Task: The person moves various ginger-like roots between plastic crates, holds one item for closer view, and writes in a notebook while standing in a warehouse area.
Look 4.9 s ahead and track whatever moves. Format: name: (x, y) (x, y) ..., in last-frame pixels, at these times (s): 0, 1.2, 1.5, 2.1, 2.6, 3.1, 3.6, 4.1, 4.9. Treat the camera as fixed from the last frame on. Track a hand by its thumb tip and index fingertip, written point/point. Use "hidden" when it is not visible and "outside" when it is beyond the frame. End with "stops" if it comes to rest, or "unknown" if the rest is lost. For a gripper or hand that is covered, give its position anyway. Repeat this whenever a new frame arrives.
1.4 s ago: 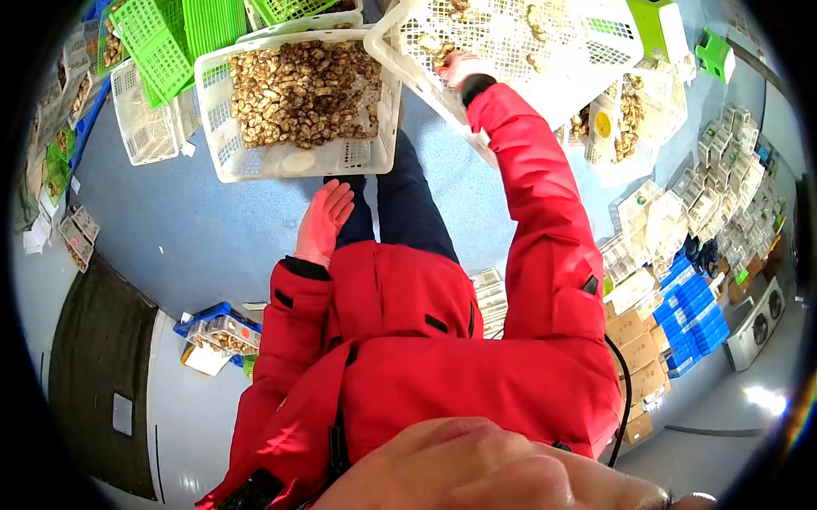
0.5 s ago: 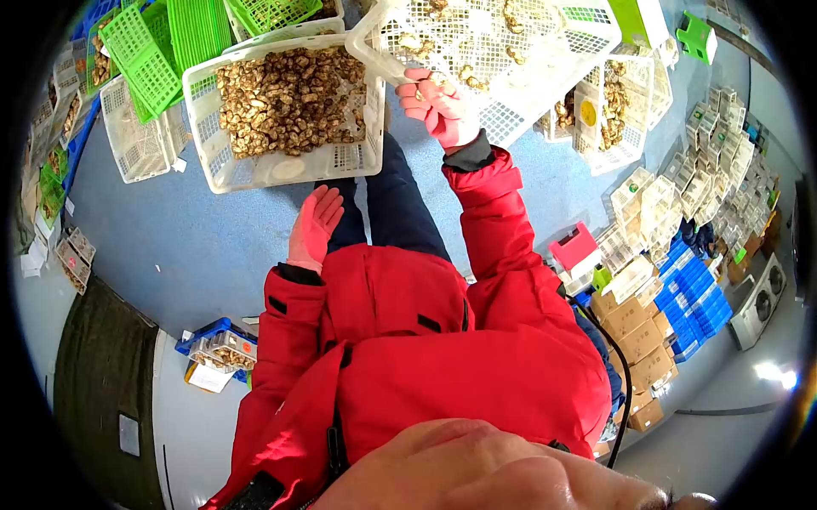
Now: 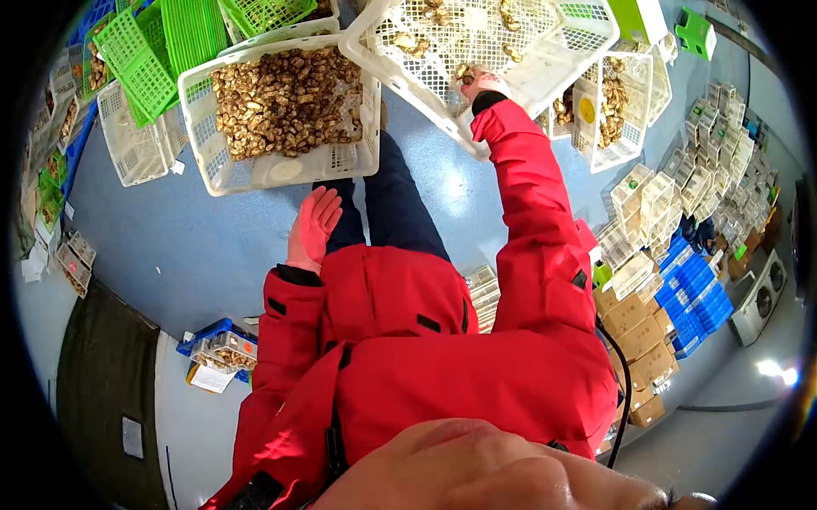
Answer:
small pale ginger-like root: hidden (409, 96) (348, 129) hidden hidden hidden hidden hidden hidden
small brown-capped root: (465, 74) (426, 74) (348, 112) hidden hidden hidden hidden hidden hidden
long dark-capped root: hidden hidden hidden outside (448, 3) (452, 19) (442, 84) stops
left hand: (306, 202)/(324, 189) (301, 205)/(319, 191) (302, 200)/(320, 188) (319, 185)/(336, 175) (330, 174)/(345, 166) (328, 174)/(343, 166) (322, 179)/(336, 171) (333, 167)/(347, 160) (329, 174)/(343, 165)
right hand: (462, 80)/(474, 63) (421, 84)/(416, 54) (366, 114)/(363, 80) outside outside (463, 18)/outside outside outside outside

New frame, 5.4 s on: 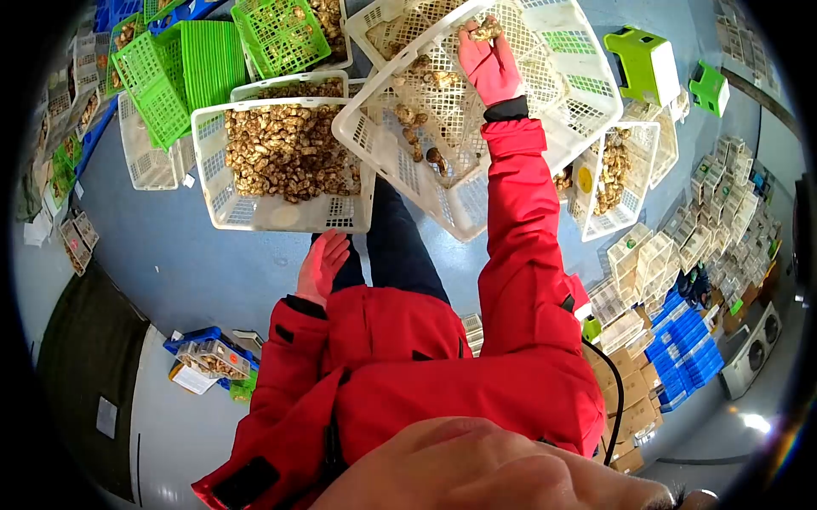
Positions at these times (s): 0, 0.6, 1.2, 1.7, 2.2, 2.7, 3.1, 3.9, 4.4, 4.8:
slender pale root: (481, 34) (472, 74) hidden hidden hidden hidden hidden hidden hidden hidden
small tan root: (490, 24) (474, 65) hidden hidden hidden hidden hidden hidden hidden hidden
plump round-capped root: (509, 131) (509, 131) (509, 131) (510, 120) (497, 122) (472, 125) (417, 154) (272, 259) hidden hidden
long brown-capped root: (510, 88) (510, 88) (510, 88) (510, 88) (508, 79) (501, 98) (445, 118) (265, 250) (286, 295) (323, 316)
left hand: (319, 241)/(334, 232) (308, 252)/(324, 243) (289, 265)/(304, 254) (303, 256)/(318, 247) (309, 250)/(324, 242) (307, 253)/(321, 244) (286, 265)/(302, 254) (256, 279)/(274, 266) (275, 282)/(281, 272) (309, 310)/(310, 295)
right hand: (502, 41)/(490, 23) (476, 76)/(472, 49) (419, 153)/(418, 126) (502, 122)/(513, 119) (499, 82)/(519, 70) (500, 109)/(484, 83) (433, 135)/(424, 106) (267, 263)/(257, 243) (283, 317)/(275, 297) (338, 323)/(338, 312)

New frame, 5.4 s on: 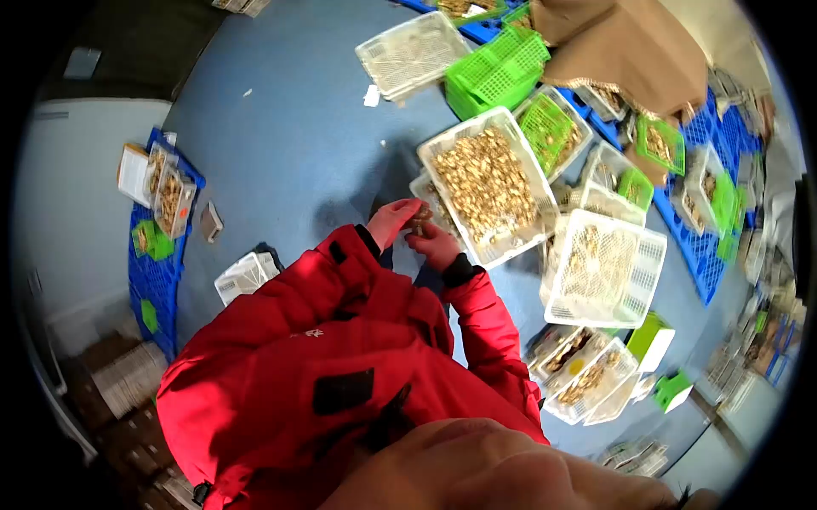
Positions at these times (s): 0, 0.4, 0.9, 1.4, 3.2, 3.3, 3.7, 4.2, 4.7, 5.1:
long brown-capped root: (419, 219) (288, 142) (243, 9) outside hidden hidden outside outside hidden hidden
left hand: (414, 200)/(425, 204) (271, 147)/(286, 146) (227, 74)/(241, 71) (229, 20)/(240, 19) outside outside outside outside outside outside
right hand: (412, 238)/(407, 230) (287, 152)/(284, 151) (246, 13)/(242, 18) outside outside outside outside outside outside outside

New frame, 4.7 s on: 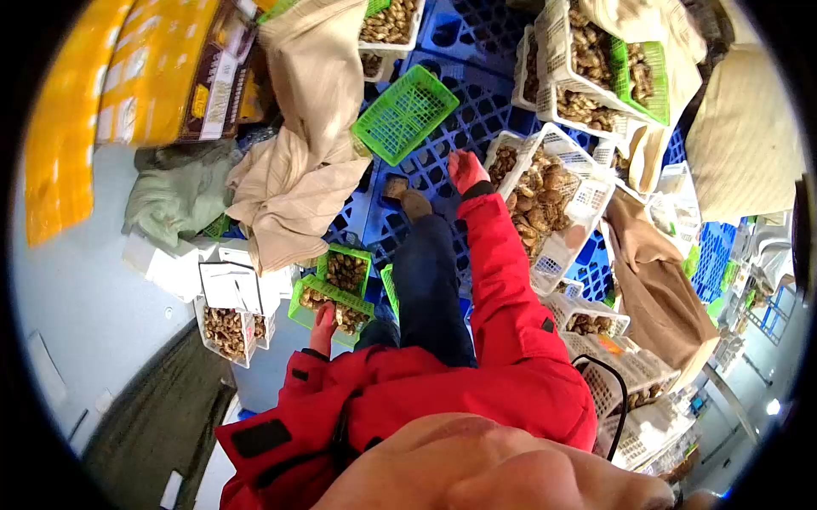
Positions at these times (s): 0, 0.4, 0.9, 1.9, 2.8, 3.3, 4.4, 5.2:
white perforated plastic crate: hidden hidden hidden hidden hidden (609, 459) (617, 449) (579, 496)
left hand: (326, 313)/(330, 305) (302, 395)/(310, 384) (318, 416)/(317, 399) (515, 455)/(510, 448) (541, 453)/(537, 452) (564, 459)/(561, 456) (566, 469)/(564, 467) (571, 487)/(571, 485)
right hand: (474, 153)/(459, 150) (481, 296)/(462, 286) (433, 381)/(426, 377) (501, 484)/(503, 478) (524, 497)/(526, 492) (566, 482)/(566, 478) (598, 451)/(598, 449) (561, 504)/(562, 506)

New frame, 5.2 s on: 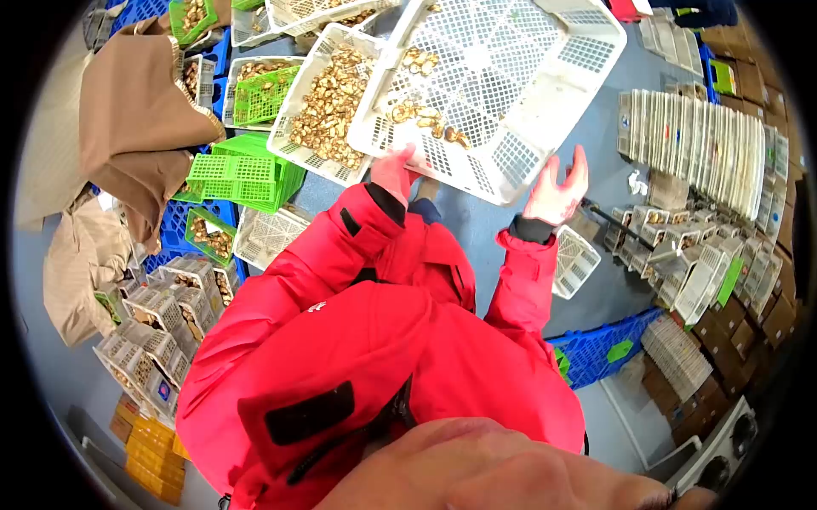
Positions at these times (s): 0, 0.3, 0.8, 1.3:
white perforated plastic crate: (485, 83) (538, 139) (534, 150) (528, 156)
pale stubby root: (425, 64) (467, 99) (494, 136) (522, 147)
left hand: (412, 145)/(414, 139) (443, 183)/(445, 178) (449, 192)/(449, 188) (444, 192)/(445, 188)
right hand: (546, 156)/(568, 147) (473, 114)/(479, 91) (515, 128)/(493, 118) (500, 149)/(516, 130)

